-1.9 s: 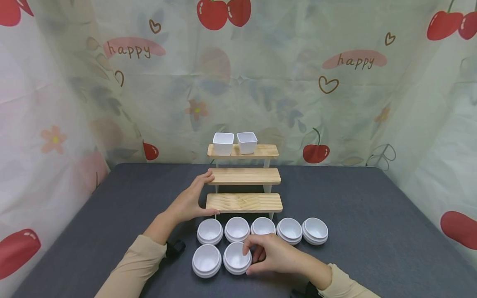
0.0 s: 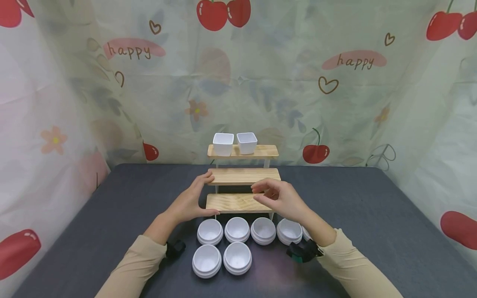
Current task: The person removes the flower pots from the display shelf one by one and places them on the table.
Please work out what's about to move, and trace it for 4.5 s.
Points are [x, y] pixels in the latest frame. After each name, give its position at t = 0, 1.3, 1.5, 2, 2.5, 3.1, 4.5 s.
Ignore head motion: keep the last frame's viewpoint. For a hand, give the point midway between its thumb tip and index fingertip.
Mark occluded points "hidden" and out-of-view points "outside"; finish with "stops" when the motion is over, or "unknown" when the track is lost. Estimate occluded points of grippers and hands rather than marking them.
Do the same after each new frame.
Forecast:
right hand: [253, 192] [257, 146] [257, 144] [254, 142] [252, 142] [252, 143] [258, 149]

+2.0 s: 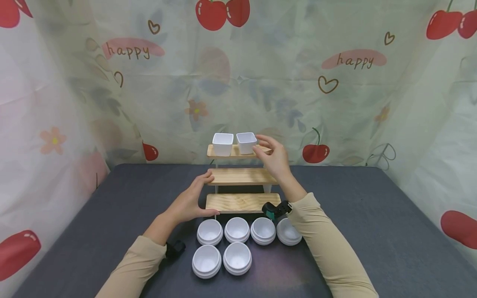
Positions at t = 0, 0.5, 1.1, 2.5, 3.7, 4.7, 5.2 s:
square white flower pot: [247, 143] [246, 143] [246, 142] [252, 147] [258, 153] [261, 163] [262, 167]
right hand: [254, 142] [251, 142] [252, 143] [258, 149] [263, 157] [266, 168] [268, 172]

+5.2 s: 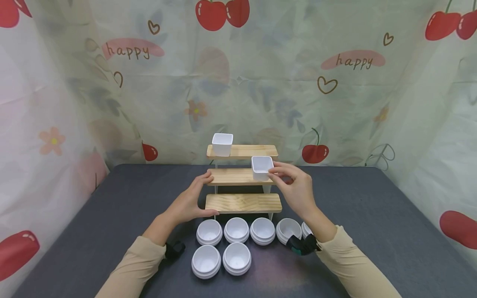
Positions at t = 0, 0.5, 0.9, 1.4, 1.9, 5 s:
square white flower pot: [262, 167] [263, 173] [264, 179] [266, 185] [267, 191] [269, 230]
right hand: [268, 172] [269, 177] [271, 183] [273, 190] [274, 197] [275, 234]

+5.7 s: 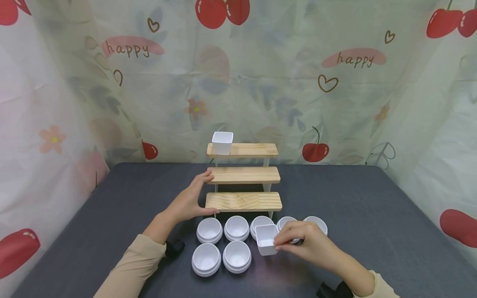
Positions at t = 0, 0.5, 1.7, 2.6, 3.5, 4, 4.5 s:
square white flower pot: [267, 239] [266, 246] [265, 253] stops
right hand: [274, 244] [274, 250] [271, 257] [272, 262] [272, 238] [268, 208] [261, 179]

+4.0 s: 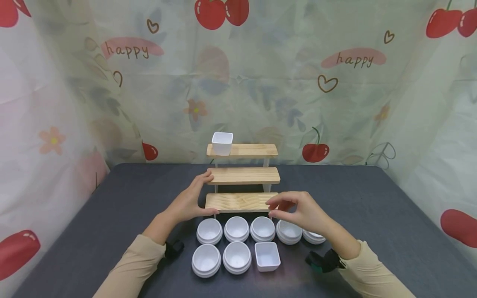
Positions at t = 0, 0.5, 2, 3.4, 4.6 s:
square white flower pot: [222, 143] [222, 143] [222, 143] [227, 144] [242, 149]
right hand: [268, 208] [261, 180] [226, 144] [232, 145] [247, 151]

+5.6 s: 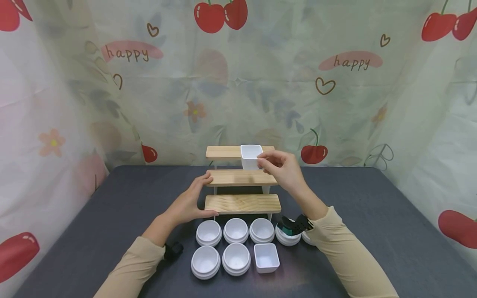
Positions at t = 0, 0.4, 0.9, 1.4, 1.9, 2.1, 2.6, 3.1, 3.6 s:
square white flower pot: [251, 156] [255, 161] [259, 167] [265, 173] [272, 181] [276, 186] [281, 194] [285, 202] [288, 210]
right hand: [257, 159] [261, 164] [265, 170] [272, 177] [279, 187] [282, 192] [288, 201] [293, 208] [296, 215]

